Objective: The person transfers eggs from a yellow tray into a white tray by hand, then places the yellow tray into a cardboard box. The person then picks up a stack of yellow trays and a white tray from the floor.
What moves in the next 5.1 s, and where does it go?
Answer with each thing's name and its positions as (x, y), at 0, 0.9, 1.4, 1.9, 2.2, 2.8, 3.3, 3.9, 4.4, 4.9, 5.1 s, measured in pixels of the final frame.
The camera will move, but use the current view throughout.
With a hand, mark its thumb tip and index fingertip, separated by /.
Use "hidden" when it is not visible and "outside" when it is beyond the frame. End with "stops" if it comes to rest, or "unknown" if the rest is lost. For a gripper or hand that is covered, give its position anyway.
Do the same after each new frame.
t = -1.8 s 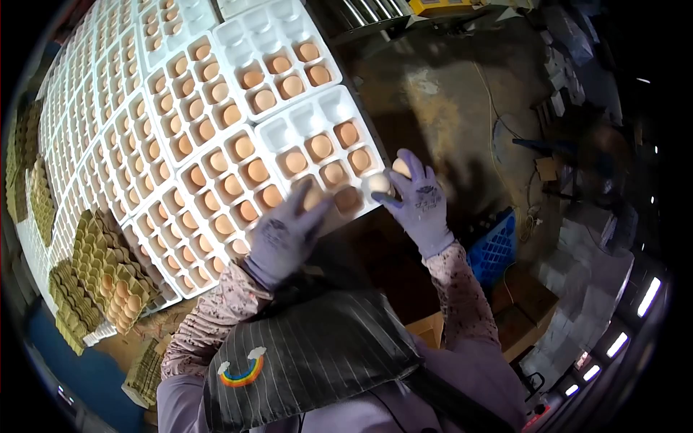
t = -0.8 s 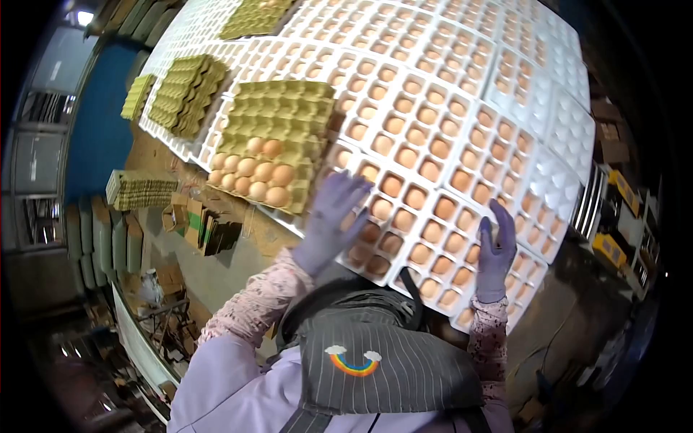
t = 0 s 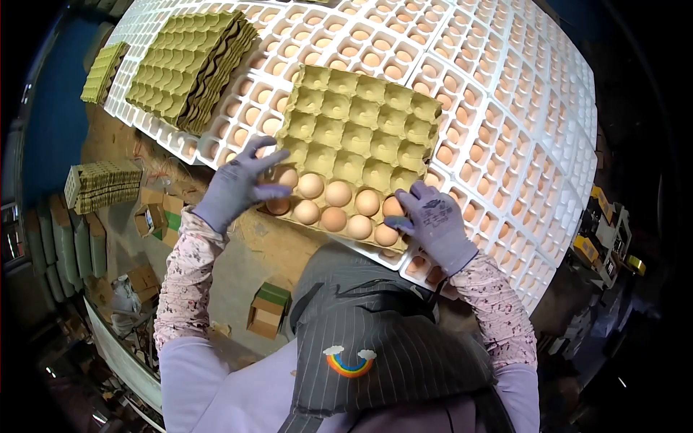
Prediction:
handful of eggs: (290, 184) (412, 204) (577, 251) (584, 217) (587, 213) hidden hidden hidden hidden hidden hidden
handful of eggs: (388, 206) (460, 226) (556, 264) (568, 221) (580, 214) hidden hidden hidden hidden hidden hidden
handful of eggs: hidden hidden hidden hidden hidden (418, 234) (299, 217) (265, 211) (340, 214) (540, 175) (562, 144)
handful of eggs: hidden hidden hidden hidden hidden (438, 237) (390, 244) (353, 203) (451, 213) (560, 219) (584, 176)
left hand: (283, 181)/(282, 156) (369, 154)/(392, 185) (555, 243)/(550, 230) (568, 206)/(572, 197) (581, 202)/(588, 190) (496, 261)/(510, 237) (283, 218)/(289, 192) (281, 216)/(284, 188) (338, 220)/(339, 193) (532, 163)/(520, 159) (555, 146)/(554, 131)
right hand: (393, 219)/(401, 192) (482, 214)/(447, 210) (558, 269)/(559, 261) (568, 220)/(568, 213) (583, 205)/(589, 198) (588, 200)/(593, 191) (390, 248)/(392, 221) (344, 207)/(350, 185) (468, 186)/(430, 185) (560, 211)/(545, 203) (574, 174)/(576, 171)

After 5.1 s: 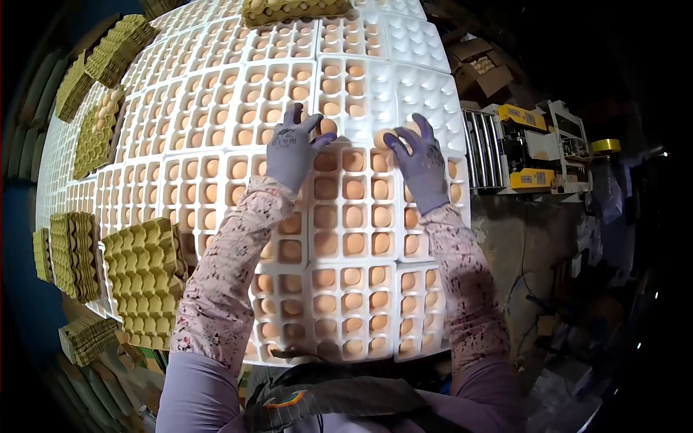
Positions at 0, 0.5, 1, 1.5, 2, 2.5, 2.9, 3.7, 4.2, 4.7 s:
yellow pulp egg tray: (144, 279) (144, 279) (144, 279) (161, 281) (58, 258) (53, 265) (53, 265) (53, 265) hidden hidden
handful of eggs: (322, 129) (354, 120) (354, 125) hidden hidden hidden hidden hidden hidden hidden
handful of eggs: (394, 136) (390, 80) (390, 108) hidden hidden hidden hidden hidden hidden hidden
handful of eggs: hidden hidden hidden hidden hidden (101, 275) (107, 273) (107, 298) (168, 286) (414, 117)
handful of eggs: hidden hidden hidden hidden hidden (118, 269) (107, 254) (117, 291) (239, 297) (475, 139)
left hand: (328, 135)/(318, 117) (366, 121)/(358, 107) (337, 152)/(335, 134) (127, 311)/(109, 306) (65, 321)/(61, 315) (71, 287)/(64, 281) (109, 261)/(109, 249) (117, 302)/(113, 288) (151, 260)/(192, 261) (422, 141)/(417, 124)
right hand: (389, 142)/(398, 131) (379, 73)/(379, 82) (379, 122)/(386, 106) (240, 285)/(238, 252) (135, 319)/(119, 283) (125, 285)/(120, 267) (99, 254)/(104, 246) (117, 302)/(122, 285) (238, 285)/(234, 281) (466, 150)/(476, 133)

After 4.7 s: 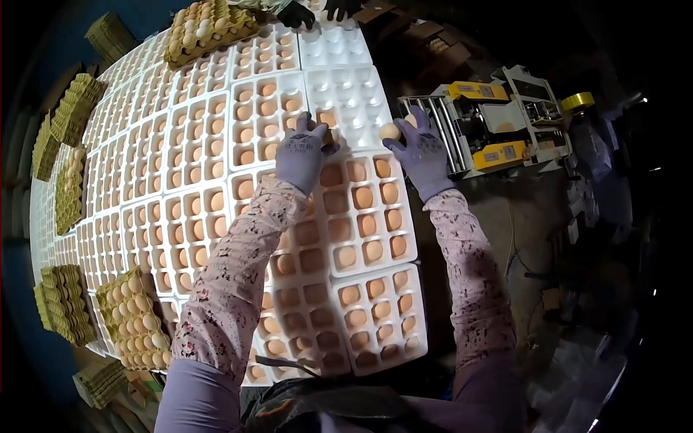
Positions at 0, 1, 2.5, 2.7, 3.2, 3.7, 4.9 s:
handful of eggs: hidden hidden (103, 312) (112, 307) (177, 261) (307, 90) hidden
handful of eggs: hidden hidden (108, 291) (109, 299) (250, 270) (353, 92) hidden
left hand: (332, 147)/(325, 130) (264, 308)/(260, 284) (112, 322)/(105, 307) (121, 316)/(115, 300) (155, 246)/(187, 245) (321, 98)/(314, 83) (152, 337)/(143, 322)
right hand: (389, 143)/(398, 122) (371, 116)/(368, 97) (106, 295)/(110, 280) (96, 288)/(109, 286) (252, 249)/(248, 256) (347, 93)/(354, 82) (172, 317)/(162, 303)

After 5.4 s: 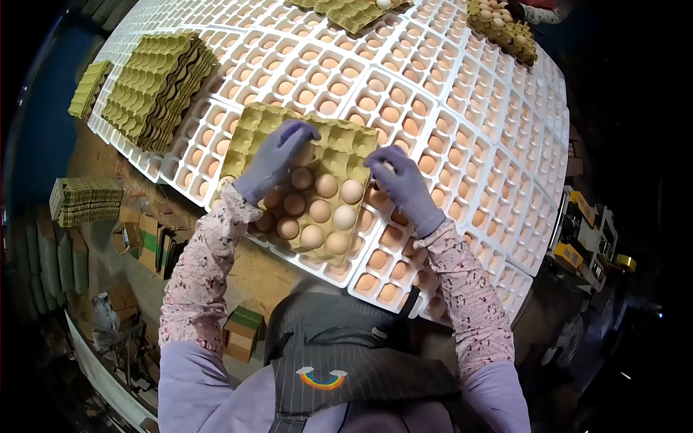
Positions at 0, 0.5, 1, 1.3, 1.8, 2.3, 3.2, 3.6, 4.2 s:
yellow pulp tray with eggs: (303, 182) (303, 182) (303, 182) (303, 182) (303, 182) (303, 182) (303, 175) (359, 225) outside
handful of eggs: (302, 154) (323, 165) (533, 163) (556, 120) hidden hidden hidden hidden hidden
pale egg: (351, 192) (470, 193) (539, 196) (580, 153) hidden hidden hidden hidden hidden
left hand: (322, 148)/(325, 137) (314, 156)/(318, 151) (534, 156)/(523, 151) (558, 126)/(552, 113) (560, 127)/(560, 115) (556, 149)/(556, 132) (236, 169)/(221, 148) (304, 182)/(305, 167) (364, 425)/(360, 422)
right hand: (369, 172)/(368, 159) (340, 226)/(347, 206) (536, 202)/(538, 197) (576, 151)/(579, 152) (564, 120)/(564, 119) (565, 131)/(566, 124) (338, 215)/(360, 197) (375, 292)/(402, 270) outside

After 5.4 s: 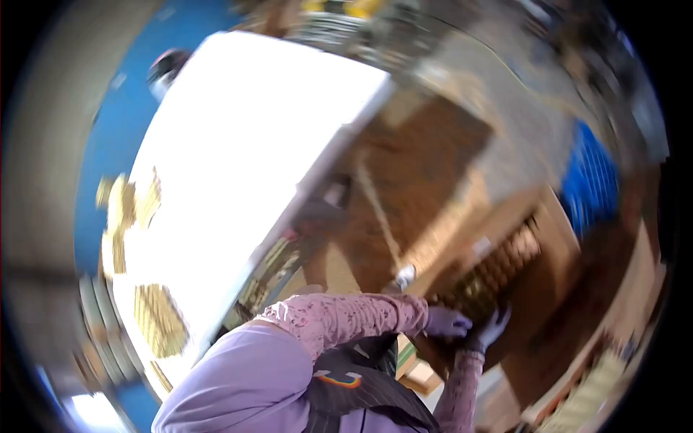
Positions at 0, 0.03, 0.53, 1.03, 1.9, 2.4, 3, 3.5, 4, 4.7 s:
thick stack of yellow trays: (160, 318) (160, 318) (160, 318) (159, 320) (142, 391) (154, 381) (145, 402) outside outside outside
thin stack of yellow trays: (160, 383) (160, 383) (160, 383) (160, 383) (168, 389) (173, 392) (163, 405) (187, 431) hidden hidden
left hand: (461, 332)/(465, 327) (455, 333)/(461, 326) (163, 343)/(153, 336) (159, 351)/(170, 358) (145, 412)/(150, 408) (158, 409)/(161, 403) (162, 426)/(157, 425) outside outside outside
right hand: (494, 309)/(503, 303) (501, 304)/(512, 295) (180, 309)/(185, 295) (155, 325)/(162, 316) (150, 394)/(140, 387) (167, 383)/(162, 380) (179, 413)/(178, 408) outside outside outside

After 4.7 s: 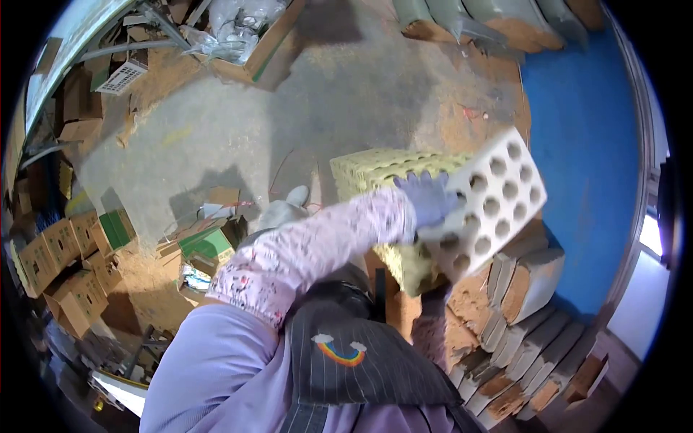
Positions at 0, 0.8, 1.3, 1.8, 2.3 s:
thick stack of yellow trays: (417, 222) (428, 212) (426, 110) outside (437, 2)
tall stack of yellow trays: (363, 179) (363, 179) (356, 118) (373, 61) (386, 22)
white foam tray with holes: (482, 206) (457, 178) (264, 49) (272, 9) outside
left hand: (454, 203)/(442, 188) (417, 171)/(414, 149) (249, 70)/(266, 75) (250, 28)/(251, 37) outside
right hand: (452, 263)/(441, 250) (443, 250)/(429, 241) (447, 151)/(434, 138) (434, 12)/(426, 15) (438, 21)/(427, 22)

